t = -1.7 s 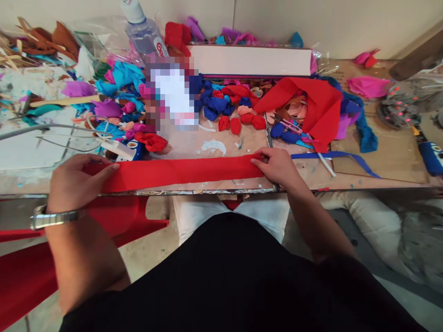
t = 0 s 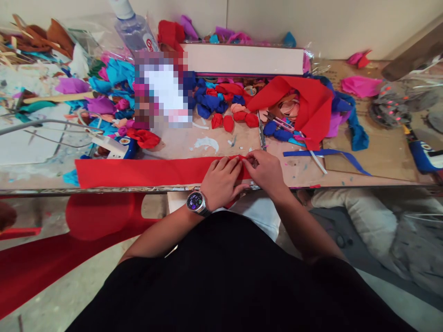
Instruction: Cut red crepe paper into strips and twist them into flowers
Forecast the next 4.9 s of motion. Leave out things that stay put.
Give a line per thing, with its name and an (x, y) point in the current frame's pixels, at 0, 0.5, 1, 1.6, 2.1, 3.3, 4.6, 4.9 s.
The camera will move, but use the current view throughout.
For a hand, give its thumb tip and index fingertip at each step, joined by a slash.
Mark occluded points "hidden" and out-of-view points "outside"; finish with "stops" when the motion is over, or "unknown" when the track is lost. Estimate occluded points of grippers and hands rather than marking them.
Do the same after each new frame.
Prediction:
left hand: (249, 186)/(243, 162) (248, 183)/(243, 163) (247, 182)/(241, 162) (247, 182)/(242, 158) (247, 182)/(243, 158) (247, 184)/(244, 161) (241, 183)/(239, 163) (241, 183)/(239, 162)
right hand: (245, 161)/(245, 162) (247, 162)/(245, 162) (244, 163)/(241, 164) (246, 164)/(240, 165) (245, 163)/(240, 164) (244, 171)/(237, 169) stops

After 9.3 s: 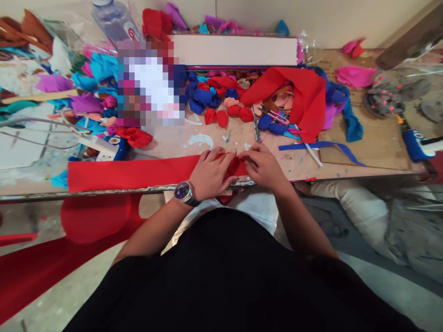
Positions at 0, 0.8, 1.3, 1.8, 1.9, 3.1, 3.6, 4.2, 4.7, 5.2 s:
left hand: (237, 176)/(236, 153) (236, 177)/(239, 159) (236, 176)/(237, 160) (235, 175)/(237, 160) (235, 175)/(237, 160) (235, 175)/(236, 162) (235, 176)/(234, 165) (235, 175)/(234, 164) stops
right hand: (247, 163)/(237, 160) (250, 160)/(240, 161) (251, 158)/(241, 159) (247, 161)/(241, 158) (246, 162)/(240, 158) (240, 160)/(240, 162) (240, 161)/(238, 159) (237, 160)/(235, 155) (238, 160)/(235, 160) (241, 159)/(233, 159)

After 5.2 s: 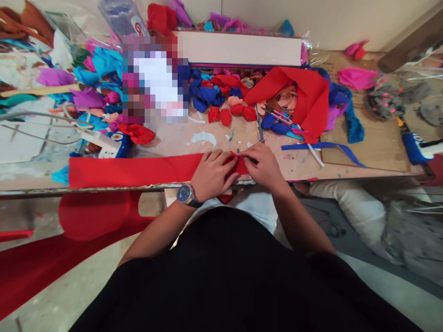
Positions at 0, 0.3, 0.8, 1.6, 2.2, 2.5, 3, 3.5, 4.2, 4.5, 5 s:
right hand: (244, 158)/(236, 158) (244, 159)/(235, 158) (243, 160)/(235, 159) (242, 161)/(235, 160) (249, 159)/(235, 158) (251, 162)/(236, 163) (250, 163)/(236, 163) (250, 165)/(235, 163) (248, 166)/(232, 163) (250, 165)/(232, 161) (250, 163)/(235, 158)

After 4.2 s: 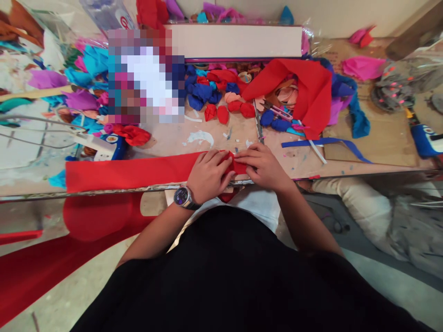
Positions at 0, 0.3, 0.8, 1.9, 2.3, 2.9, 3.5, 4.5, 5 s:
left hand: (233, 172)/(234, 160) (234, 173)/(234, 159) (234, 174)/(234, 159) (233, 175)/(235, 161) (232, 175)/(233, 167) (232, 176)/(233, 167) (229, 156)/(232, 150) (231, 153)/(236, 153) (239, 139)/(236, 133)
right hand: (247, 165)/(231, 162) (249, 163)/(231, 160) (249, 161)/(233, 157) (250, 164)/(234, 157) (249, 164)/(234, 157) (252, 166)/(244, 163) (239, 164)/(239, 162) (242, 167)/(241, 161) (243, 143)/(242, 145)

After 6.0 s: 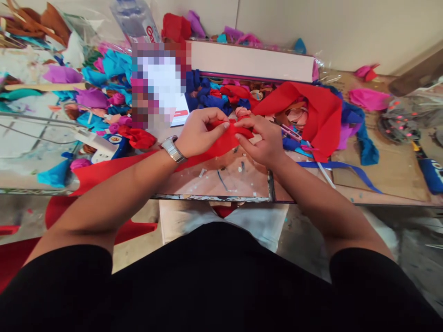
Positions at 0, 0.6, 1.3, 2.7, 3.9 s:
right hand: (236, 136)/(234, 127) (236, 136)/(231, 128) (234, 137)/(232, 133) (234, 134)/(234, 133) (235, 133)/(237, 135)

